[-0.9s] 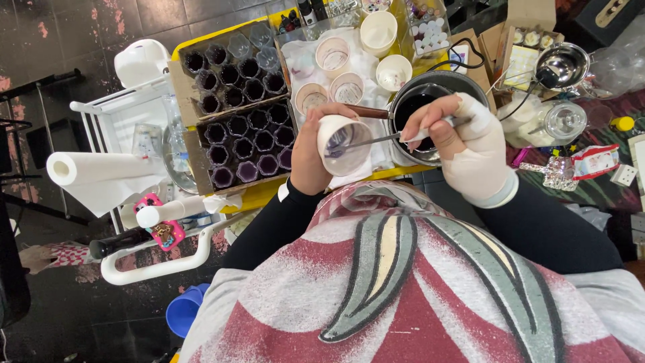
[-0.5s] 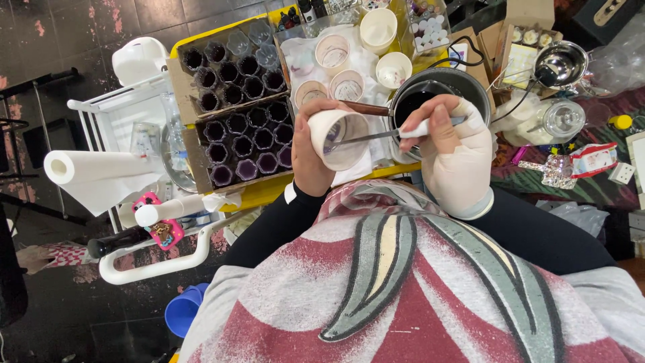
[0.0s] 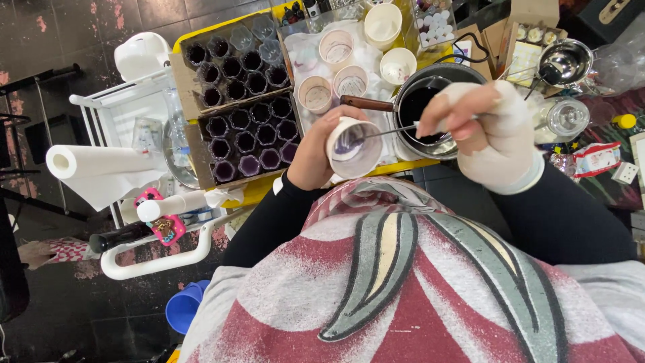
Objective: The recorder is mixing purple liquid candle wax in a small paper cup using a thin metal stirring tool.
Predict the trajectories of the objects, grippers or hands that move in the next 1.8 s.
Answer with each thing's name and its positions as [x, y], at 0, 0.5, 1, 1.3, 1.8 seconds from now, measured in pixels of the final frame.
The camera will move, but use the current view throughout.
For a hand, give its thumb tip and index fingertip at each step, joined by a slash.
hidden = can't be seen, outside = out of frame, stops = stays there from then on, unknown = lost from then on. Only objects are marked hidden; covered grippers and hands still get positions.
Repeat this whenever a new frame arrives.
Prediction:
white paper cup with purple wax: [354, 148] [345, 146] [337, 141] [341, 145] [336, 144]
thin metal stirring tool: [405, 128] [392, 134] [411, 123] [400, 140] [412, 128]
left hand: [337, 118]/[363, 120] [325, 116]/[353, 118] [295, 122]/[331, 107] [303, 126]/[339, 112] [297, 127]/[333, 108]
right hand: [452, 122]/[456, 121] [428, 116]/[420, 115] [484, 109]/[472, 94] [441, 161]/[443, 150] [485, 108]/[469, 106]

